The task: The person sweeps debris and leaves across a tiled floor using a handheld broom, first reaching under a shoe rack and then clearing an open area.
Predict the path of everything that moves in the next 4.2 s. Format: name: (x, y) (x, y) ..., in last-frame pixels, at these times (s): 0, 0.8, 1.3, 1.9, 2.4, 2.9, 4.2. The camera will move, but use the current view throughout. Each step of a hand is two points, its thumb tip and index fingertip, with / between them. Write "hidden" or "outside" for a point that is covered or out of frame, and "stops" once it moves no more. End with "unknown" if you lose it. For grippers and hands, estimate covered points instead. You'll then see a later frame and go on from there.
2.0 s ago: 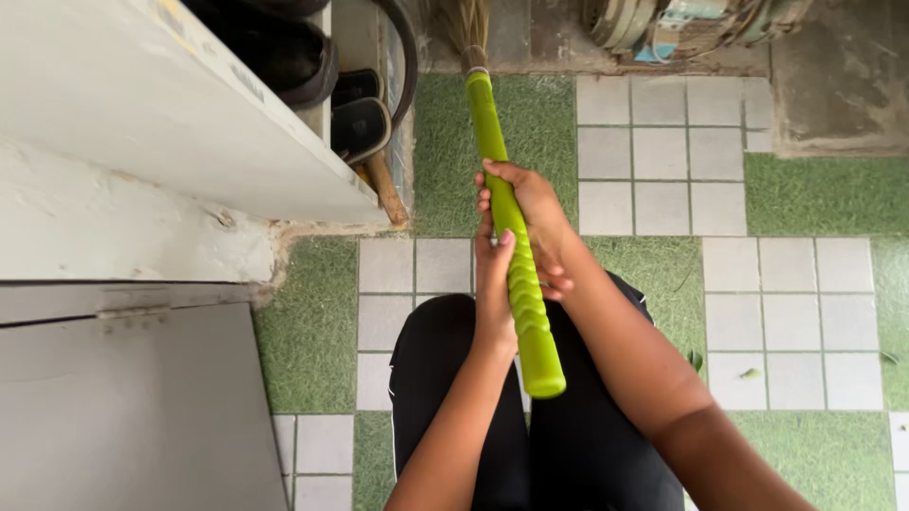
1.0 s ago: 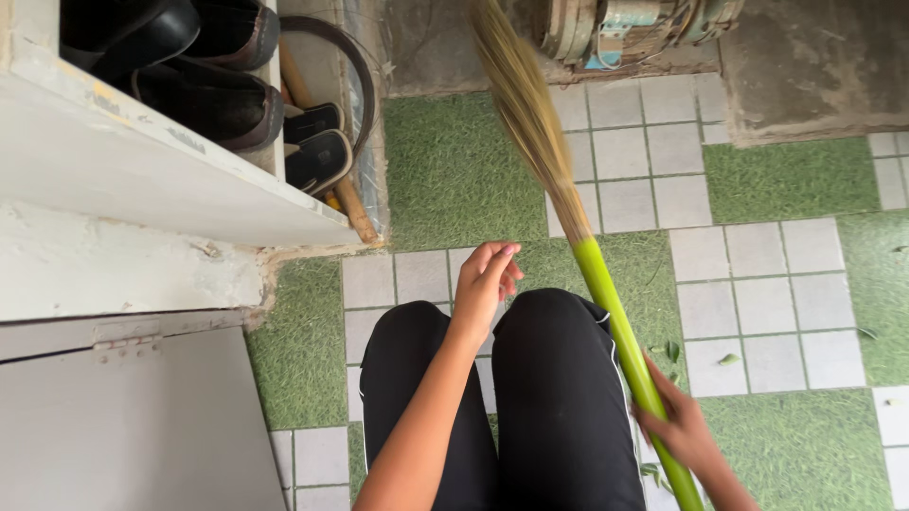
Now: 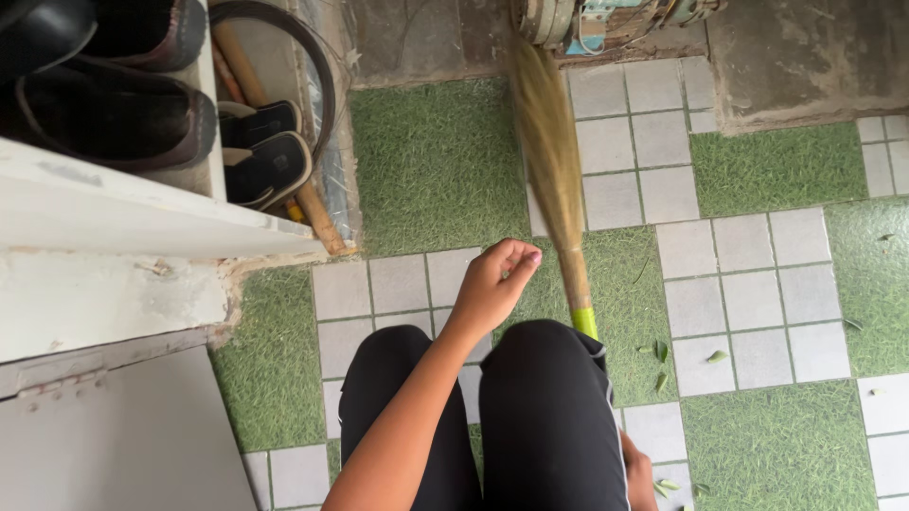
grass broom with green handle: (579, 301) (565, 247) (551, 218) (551, 218) (551, 218) (551, 218) (604, 302)
left hand: (538, 257)/(537, 256) (437, 215)/(402, 199) (436, 213)/(404, 198) (438, 210)/(407, 194) (433, 220)/(402, 199) (436, 232)/(404, 210) (437, 222)/(400, 207)
right hand: (595, 445)/(604, 415) (539, 211)/(535, 189) (384, 94)/(392, 68) (415, 66)/(415, 61) (305, 114)/(299, 111) (267, 131)/(230, 114) (595, 380)/(611, 381)

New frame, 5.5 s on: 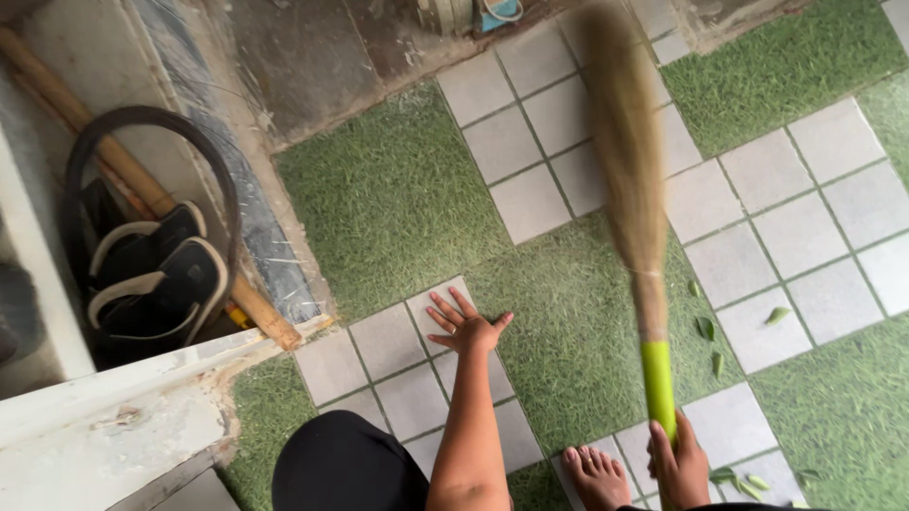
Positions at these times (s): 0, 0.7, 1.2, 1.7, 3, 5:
grass broom with green handle: (650, 319) (560, 314) (649, 317) (577, 371) (637, 301) (604, 276)
right hand: (649, 427)/(661, 409) (597, 414)/(609, 384) (647, 425)/(666, 394) (639, 474)/(643, 424) (673, 409)/(692, 369) (707, 280)/(713, 234)

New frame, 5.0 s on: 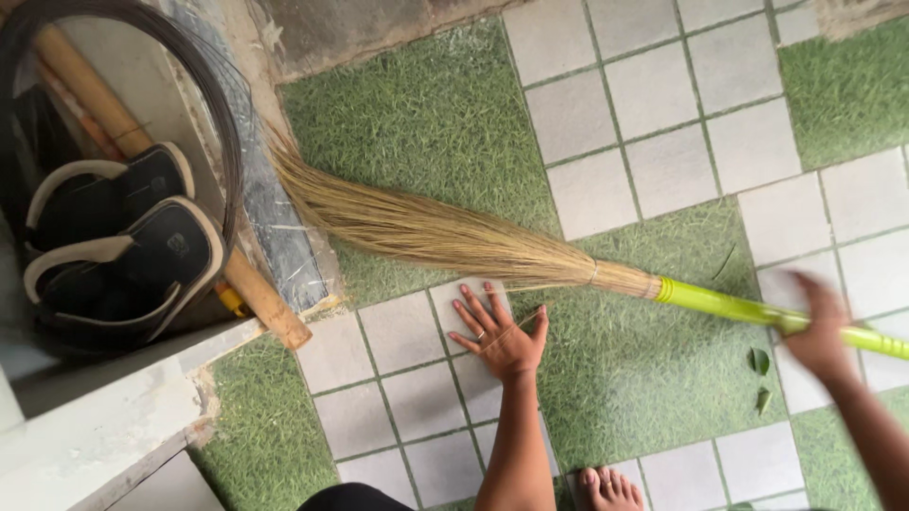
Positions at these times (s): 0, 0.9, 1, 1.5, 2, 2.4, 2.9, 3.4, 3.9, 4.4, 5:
grass broom with green handle: (642, 285) (524, 136) (524, 136) (524, 136) (524, 136) (524, 136) (524, 136) (524, 136) (617, 240) (443, 59) (610, 251)
left hand: (542, 307)/(484, 283) (444, 206)/(394, 206) (424, 195)/(376, 185) (430, 200)/(393, 186) (428, 187)/(378, 166) (433, 202)/(385, 182) (428, 195)/(377, 174) (425, 195)/(372, 173) (435, 192)/(377, 167) (507, 242)/(538, 228) (546, 275)/(570, 285)

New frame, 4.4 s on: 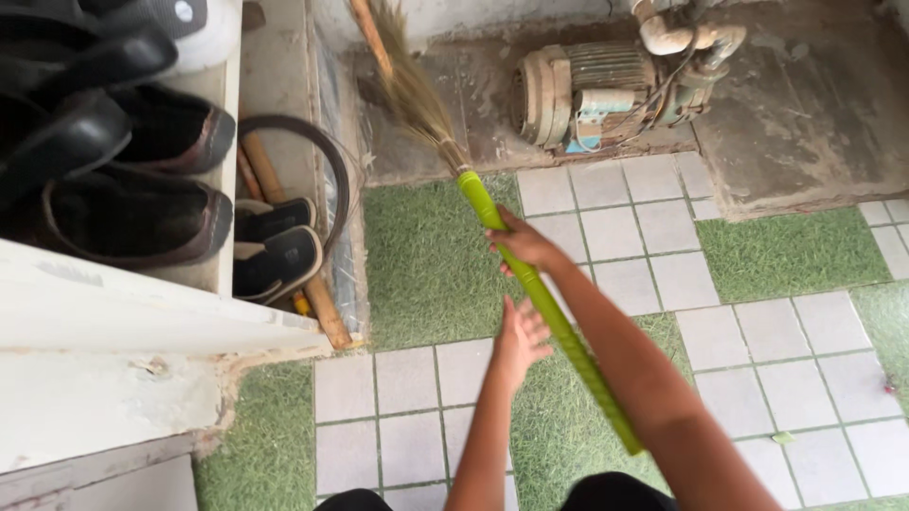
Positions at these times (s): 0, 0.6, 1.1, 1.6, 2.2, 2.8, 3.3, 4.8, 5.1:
grass broom with green handle: (476, 192) (588, 345) (546, 348) (629, 450) (675, 431) (685, 342) (685, 306) (715, 269) (693, 258)
left hand: (507, 298)/(530, 302) (533, 330)/(551, 352) (518, 346)/(549, 375) (533, 373)/(547, 399) (511, 369)/(524, 386) (573, 372)/(586, 388) outside (703, 467)/(699, 449) (721, 470)/(711, 452)
right hand: (491, 238)/(502, 206) (629, 446)/(639, 406) (591, 447)/(605, 408) outside outside (707, 430)/(741, 404) (709, 372)/(725, 351) (720, 352)/(720, 338) (719, 356)/(731, 338)

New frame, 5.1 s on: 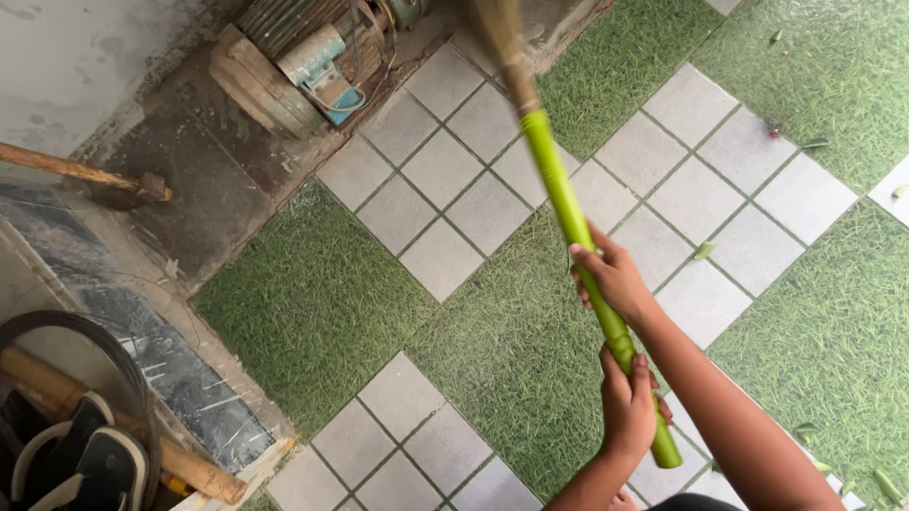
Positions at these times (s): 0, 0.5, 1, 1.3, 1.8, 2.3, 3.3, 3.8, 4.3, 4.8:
grass broom with green handle: (537, 128) (513, 49) (562, 19) (478, 20) (478, 12) (508, 9) (630, 58) (529, 35) (599, 56) (588, 71)
left hand: (640, 354)/(629, 335) (611, 302)/(577, 272) (580, 272)/(558, 237) (591, 233)/(551, 200) (576, 191)/(537, 159) (555, 190)/(529, 151) (568, 263)/(549, 213) (557, 239)/(521, 187) (538, 318)/(519, 268) (562, 330)/(535, 281)
right hand: (577, 247)/(584, 212) (539, 161)/(540, 145) (551, 139)/(547, 141) (523, 115)/(517, 116) (502, 71)/(507, 43) (512, 58)/(516, 40) (594, 122)/(591, 111) (520, 113)/(532, 81) (539, 200)/(576, 164) (561, 153)/(562, 160)

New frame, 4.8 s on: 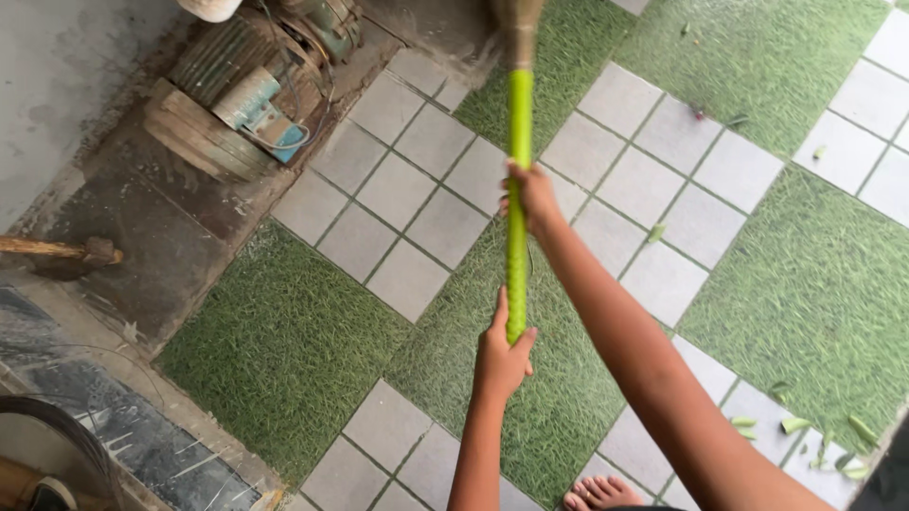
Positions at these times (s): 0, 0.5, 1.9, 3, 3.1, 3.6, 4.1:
grass broom with green handle: (521, 85) (521, 181) (853, 188) outside outside (692, 411) (781, 374)
left hand: (535, 336)/(503, 291) (543, 454)/(508, 403) (672, 406)/(674, 342) outside unknown
right hand: (510, 165)/(513, 171) (505, 285)/(517, 270) (754, 257)/(758, 267) outside outside unknown

